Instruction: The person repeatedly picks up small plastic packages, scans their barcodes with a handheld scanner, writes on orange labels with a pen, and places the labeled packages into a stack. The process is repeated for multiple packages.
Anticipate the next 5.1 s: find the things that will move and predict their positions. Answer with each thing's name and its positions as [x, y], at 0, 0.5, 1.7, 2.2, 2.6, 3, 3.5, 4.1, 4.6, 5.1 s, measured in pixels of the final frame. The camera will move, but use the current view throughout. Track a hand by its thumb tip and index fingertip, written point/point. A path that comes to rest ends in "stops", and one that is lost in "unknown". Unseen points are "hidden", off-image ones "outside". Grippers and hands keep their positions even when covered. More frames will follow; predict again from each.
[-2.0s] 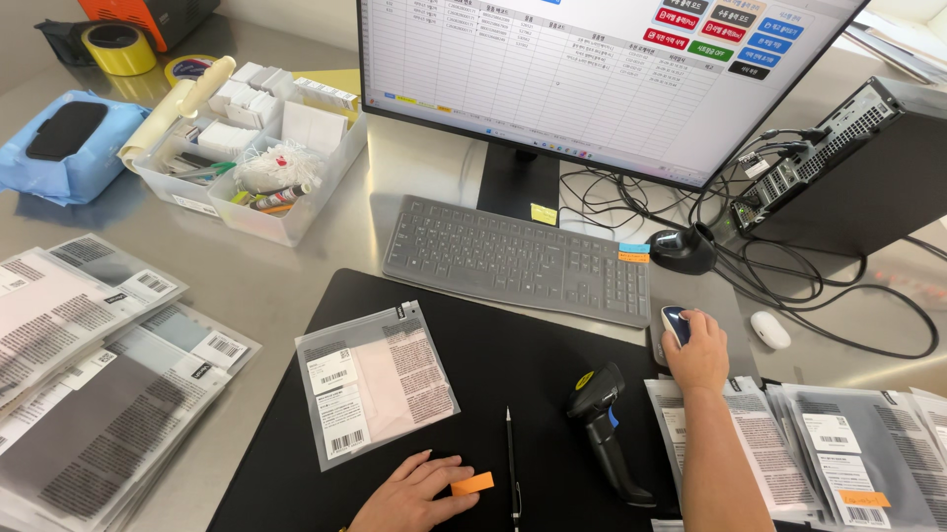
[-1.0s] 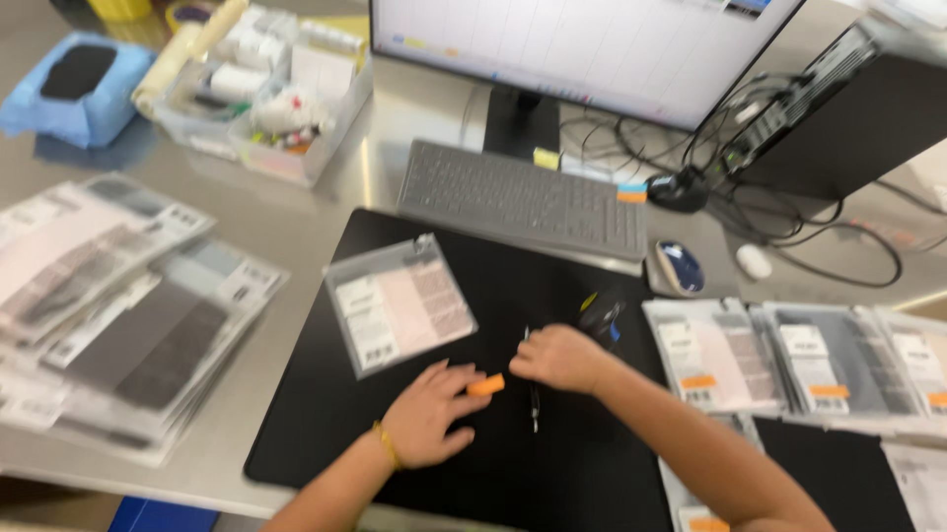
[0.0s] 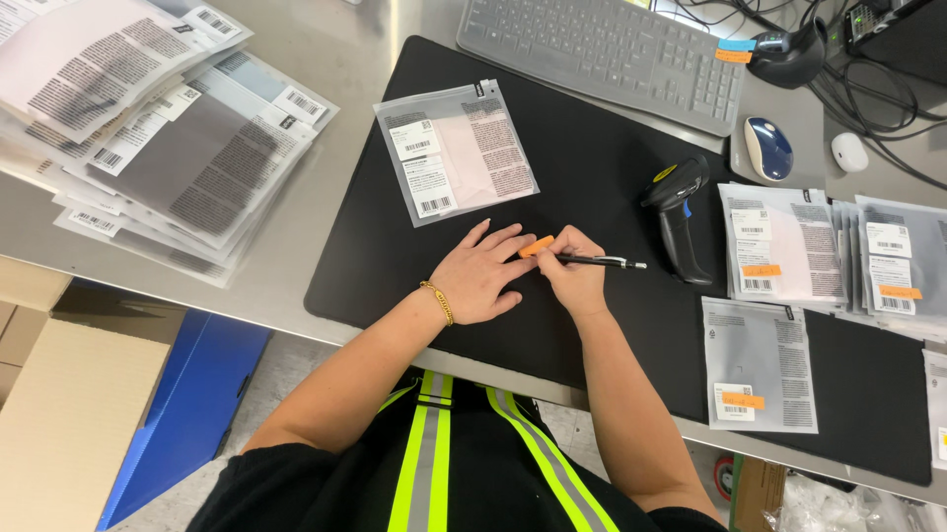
black pen: [595, 260] [596, 261] [691, 312] [774, 304] [826, 299] [856, 304] [795, 321] [803, 310] [797, 312] [800, 305]
pink item in plastic package: [456, 152] [456, 152] [462, 144] [447, 149] [679, 128] [773, 252] hidden hidden hidden hidden
pink package with orange label: [783, 245] [783, 245] [783, 245] [771, 248] [853, 226] [906, 235] [838, 255] [847, 256] [859, 258] [875, 252]
left hand: [516, 300]/[534, 261] [517, 302]/[537, 261] [433, 176]/[375, 131] [414, 155]/[383, 142] [639, 144]/[647, 110] [746, 237]/[709, 211] [755, 200]/[731, 217] [764, 203]/[728, 206] stops
right hand: [542, 249]/[551, 257] [547, 248]/[556, 258] [729, 255]/[713, 246] [762, 302]/[778, 257] [850, 263]/[841, 270] [889, 264]/[878, 263] [807, 303]/[817, 281] stops

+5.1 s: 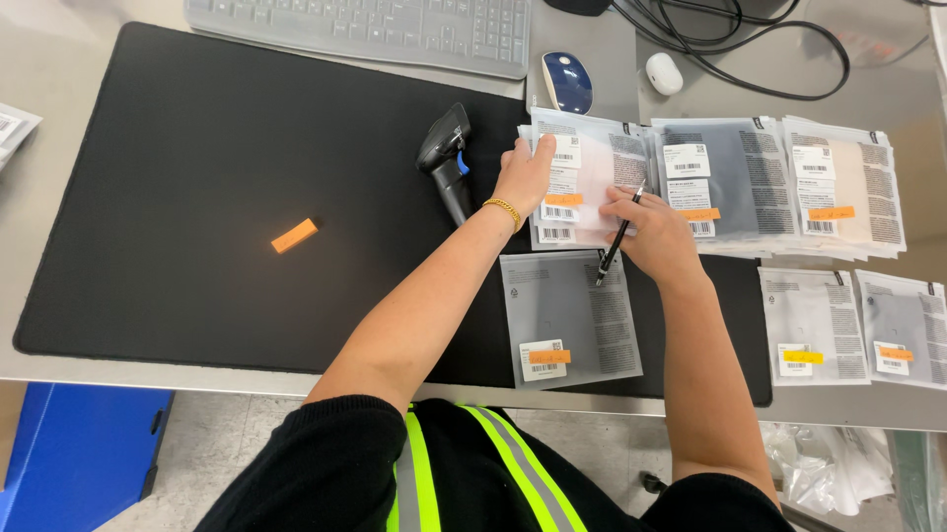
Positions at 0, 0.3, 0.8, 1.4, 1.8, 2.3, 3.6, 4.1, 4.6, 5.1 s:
black pen: [618, 236] [620, 239] [628, 255] [549, 236] [510, 227] [455, 222] [361, 287] [362, 263] stops
black handheld barcode scanner: [447, 158] [447, 158] [447, 158] [447, 158] [447, 158] [443, 183] [356, 191] stops
pink package with orange label: [590, 171] [592, 173] [594, 184] [412, 240] stops
pink item in plastic package: outside outside outside outside outside [150, 167] [87, 155] stops
left hand: [550, 136]/[531, 143] [552, 135]/[532, 142] [564, 145]/[542, 138] outside outside [250, 134]/[222, 124] [251, 340]/[269, 288] [256, 328]/[273, 274] unknown
right hand: [610, 239]/[608, 212] [609, 239]/[608, 212] [625, 232]/[621, 223] [497, 192]/[509, 172] [498, 200]/[513, 186] [441, 226]/[464, 220] [319, 240]/[339, 225] [319, 254]/[318, 253] stops

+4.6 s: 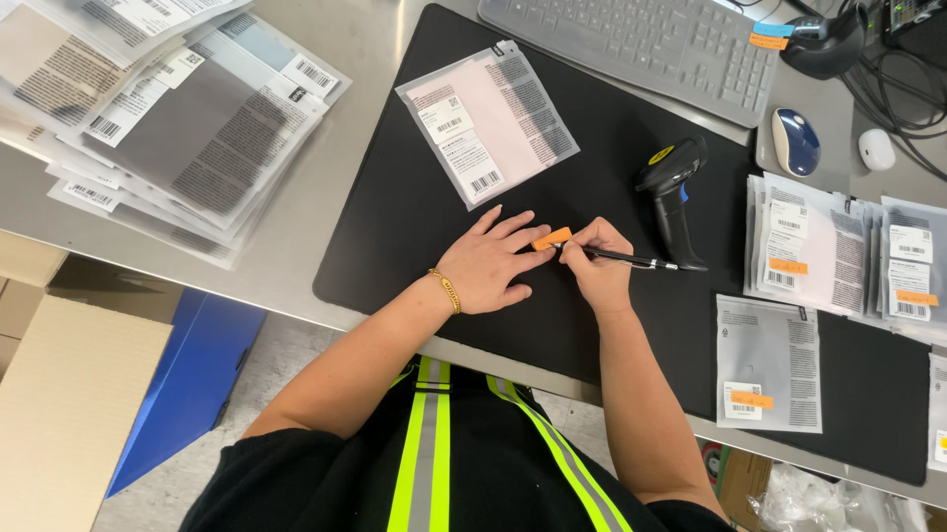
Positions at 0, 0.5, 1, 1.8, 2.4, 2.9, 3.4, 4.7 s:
black pen: [624, 259] [615, 257] [622, 252] [633, 263] [622, 261] [625, 257] [641, 255] [555, 138]
pink item in plastic package: [487, 124] [487, 124] [487, 124] [487, 124] [487, 124] [487, 124] [487, 124] [466, 137]
orange sticky label: [552, 238] [552, 238] [552, 238] [552, 238] [552, 238] [552, 238] [552, 238] [462, 180]
right hand: [570, 243]/[577, 248] [567, 242]/[574, 246] [578, 246]/[579, 248] [570, 246]/[574, 252] [568, 245]/[575, 251] [573, 243]/[580, 249] [590, 238]/[591, 241] [531, 128]/[564, 122]

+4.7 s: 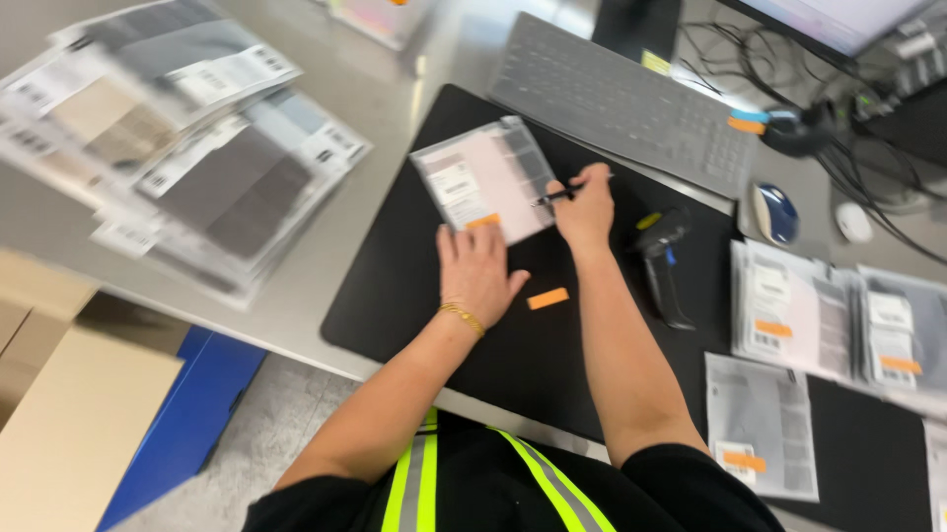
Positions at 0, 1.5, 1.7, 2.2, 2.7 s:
black pen: [570, 189] outside outside [817, 389] [678, 315]
black handheld barcode scanner: [663, 262] [663, 262] [663, 262] [663, 262] [678, 285]
pink item in plastic package: [488, 185] [926, 443] hidden hidden hidden
dark gray item in plastic package: [180, 59] [180, 59] [180, 59] [180, 59] outside
orange sticky label: [482, 223] [922, 473] hidden hidden hidden
left hand: [523, 274]/[488, 222] [509, 252]/[489, 213] [540, 269]/[530, 229] [165, 102]/[134, 51] [181, 68]/[125, 51]
right hand: [548, 179]/[578, 175] outside [807, 310]/[826, 313] [683, 293]/[708, 299] [653, 295]/[681, 293]

